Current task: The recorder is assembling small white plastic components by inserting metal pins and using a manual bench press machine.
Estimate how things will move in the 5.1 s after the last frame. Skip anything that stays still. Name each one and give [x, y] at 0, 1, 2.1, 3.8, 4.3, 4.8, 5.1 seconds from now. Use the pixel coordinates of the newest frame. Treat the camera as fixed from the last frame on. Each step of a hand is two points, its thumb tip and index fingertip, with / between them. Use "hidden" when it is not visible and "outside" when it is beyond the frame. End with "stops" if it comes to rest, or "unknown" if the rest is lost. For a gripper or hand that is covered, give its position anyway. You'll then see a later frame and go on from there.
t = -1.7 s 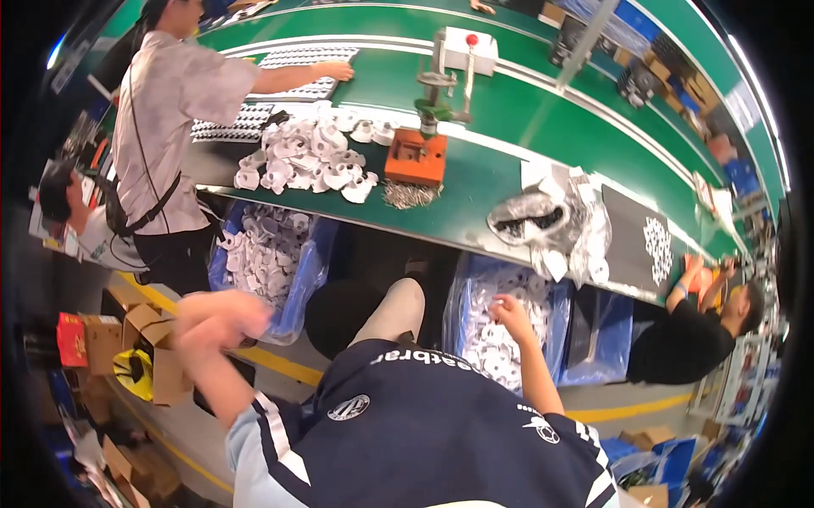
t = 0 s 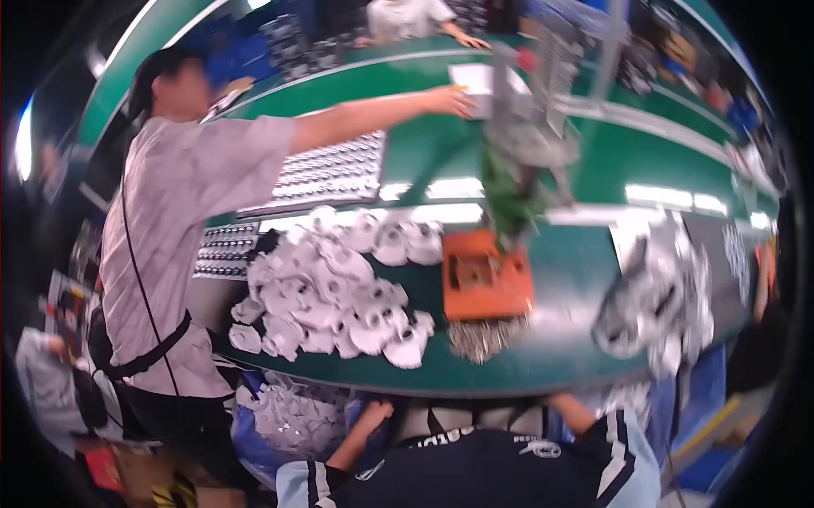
bunch of white plastic plates: hidden hidden hidden [578, 408] [585, 415] [593, 414] [595, 417]
left hand: [408, 356]/[408, 362] [398, 416]/[395, 419] [574, 404]/[577, 400] [581, 391]/[574, 373] [582, 385]/[578, 365] [594, 385]/[589, 362] [606, 386]/[597, 370]
right hand: [531, 368]/[534, 360] [591, 388]/[614, 375] [629, 430]/[626, 438] [595, 448]/[597, 458] [607, 427]/[605, 427] [625, 422]/[615, 419] [627, 421]/[615, 418]

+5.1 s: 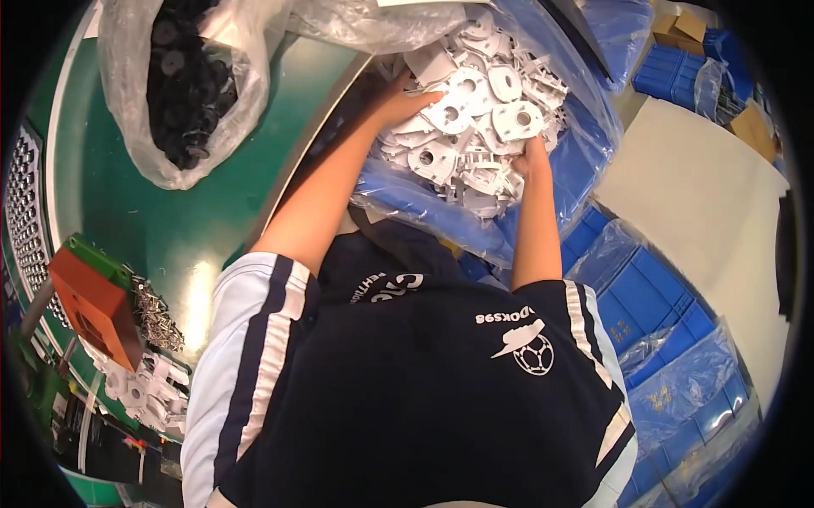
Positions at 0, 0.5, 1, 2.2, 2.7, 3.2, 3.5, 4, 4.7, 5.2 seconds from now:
bunch of white plastic plates: [468, 131] [458, 134] [456, 135] [552, 108] hidden [64, 154] [64, 171] [72, 191] stops
left hand: [440, 93]/[416, 69] [436, 103]/[411, 72] [442, 108]/[413, 75] [579, 132]/[548, 90] unknown
right hand: [530, 110]/[508, 108] [515, 107]/[498, 109] [516, 111]/[493, 105] [591, 133]/[568, 101] unknown

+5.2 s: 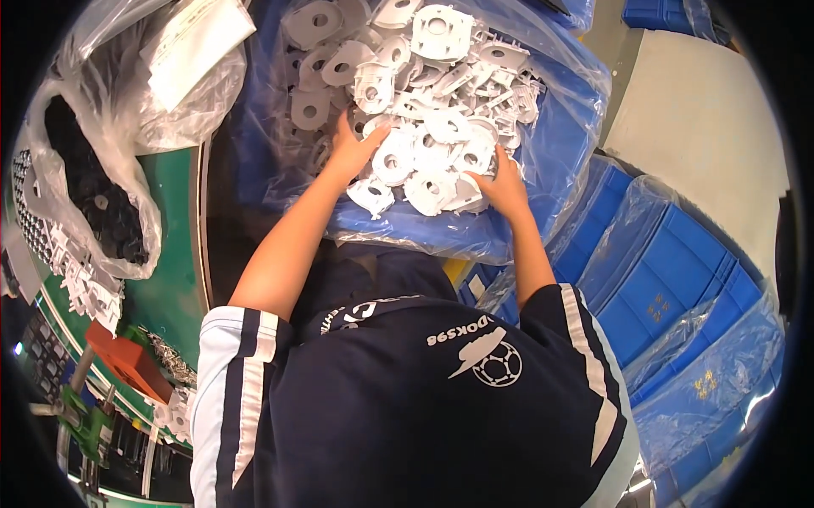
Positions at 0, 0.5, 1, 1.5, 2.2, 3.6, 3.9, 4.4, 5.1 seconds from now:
bunch of white plastic plates: [430, 159] [421, 161] [424, 165] [432, 166] [428, 169] [442, 170] [439, 172] [431, 174] [457, 141]
left hand: [385, 128]/[344, 111] [374, 134]/[357, 129] [374, 133]/[364, 130] [391, 143]/[379, 132] [405, 137]/[400, 127] [402, 139]/[394, 138] [402, 135]/[394, 133] [393, 136]/[386, 130] [416, 99]/[419, 88]
right hand: [465, 176]/[501, 146] [468, 188]/[499, 145] [480, 160]/[504, 135] [473, 170]/[498, 140] [467, 138]/[478, 127] [493, 135]/[502, 120] [488, 141]/[490, 128] [474, 145]/[481, 126] [509, 129]/[501, 124]

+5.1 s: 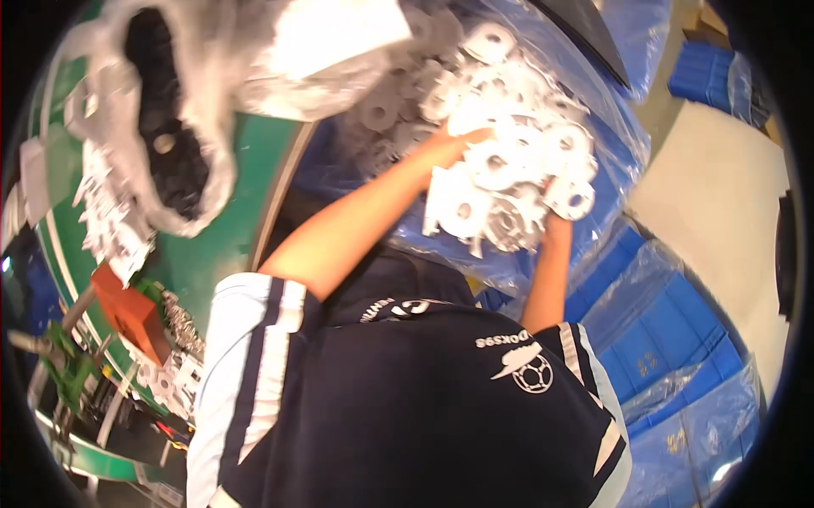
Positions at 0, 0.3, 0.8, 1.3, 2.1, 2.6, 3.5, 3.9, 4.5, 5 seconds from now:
bunch of white plastic plates: [511, 178] [550, 160] hidden [41, 190] [99, 192] stops
white plastic plate with hole: hidden hidden hidden hidden [58, 138] [58, 138] [69, 98] [76, 157] stops
left hand: [494, 133]/[494, 122] [532, 106]/[524, 76] unknown
right hand: [560, 179]/[552, 172] [599, 164]/[605, 147] unknown

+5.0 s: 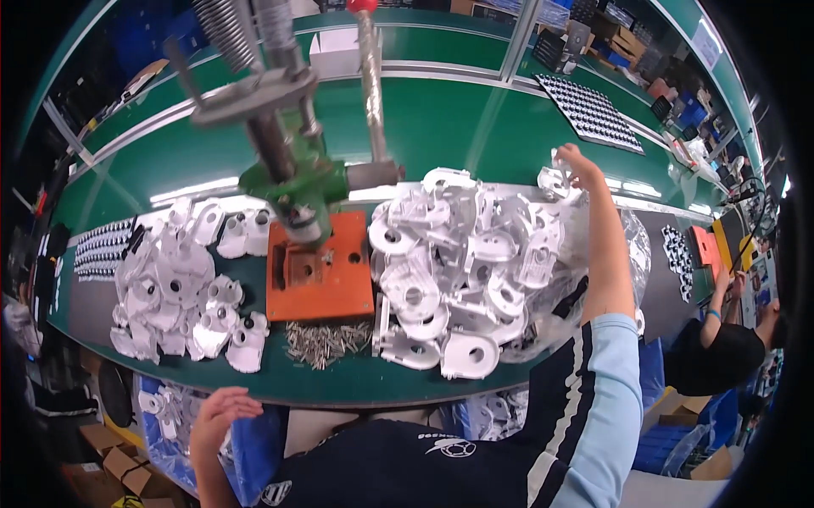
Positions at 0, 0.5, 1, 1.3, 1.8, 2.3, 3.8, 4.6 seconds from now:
white plastic plate with hole: [560, 168] [541, 190] [633, 160] [381, 397] [245, 337] [236, 333] [449, 374] [359, 377]
white plastic housing with black wheel: [214, 328] [214, 328] [214, 328] [222, 321] [229, 304] [219, 330] [287, 293] [331, 257]
left hand: [235, 413]/[244, 391] [264, 420]/[275, 406] [221, 390]/[216, 371] [236, 339]/[216, 312] [234, 324]/[222, 294] [201, 338]/[196, 301] [287, 322]/[275, 293] [326, 277]/[327, 258]
right hand: [557, 159]/[562, 152] [536, 171]/[540, 182] [667, 159]/[628, 121] [425, 414]/[419, 318] [257, 337]/[256, 291] [237, 355]/[245, 289] [449, 400]/[473, 319] [377, 395]/[362, 384]

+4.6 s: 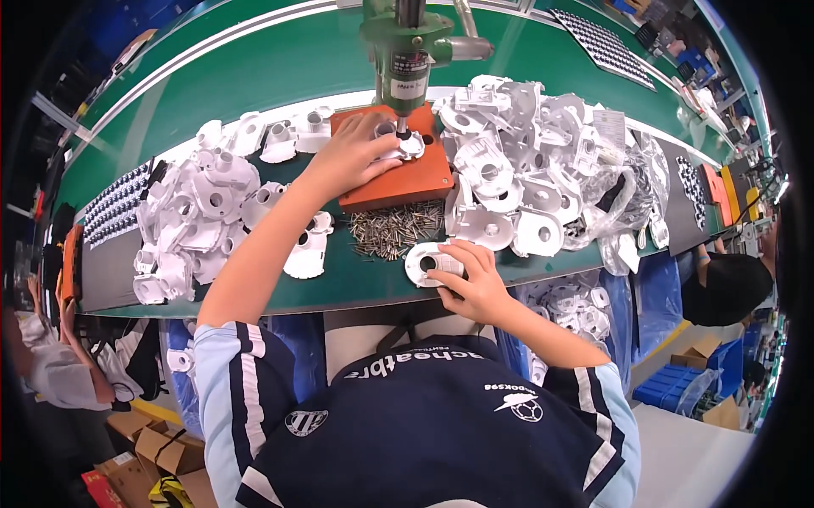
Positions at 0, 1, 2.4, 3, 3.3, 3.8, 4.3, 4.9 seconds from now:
white plastic housing with black wheel: [397, 142] [389, 146] [393, 142] [398, 145] [398, 135] [316, 103] [298, 89] [301, 64]
press lever with red knob: [466, 15] [466, 15] [579, 54] outside [496, 6] [469, 8] stops
left hand: [392, 162]/[392, 144] [390, 179]/[390, 149] [410, 199]/[389, 147] [391, 141]/[375, 109] [380, 139]/[376, 112] [323, 116]/[320, 87] [307, 83]/[299, 70] [312, 72]/[293, 57]
right hand: [447, 287]/[435, 273] [498, 228]/[488, 222] [620, 28]/[627, 23] outside outside [537, 46]/[522, 20] [537, 106]/[519, 78] [560, 156]/[545, 136]

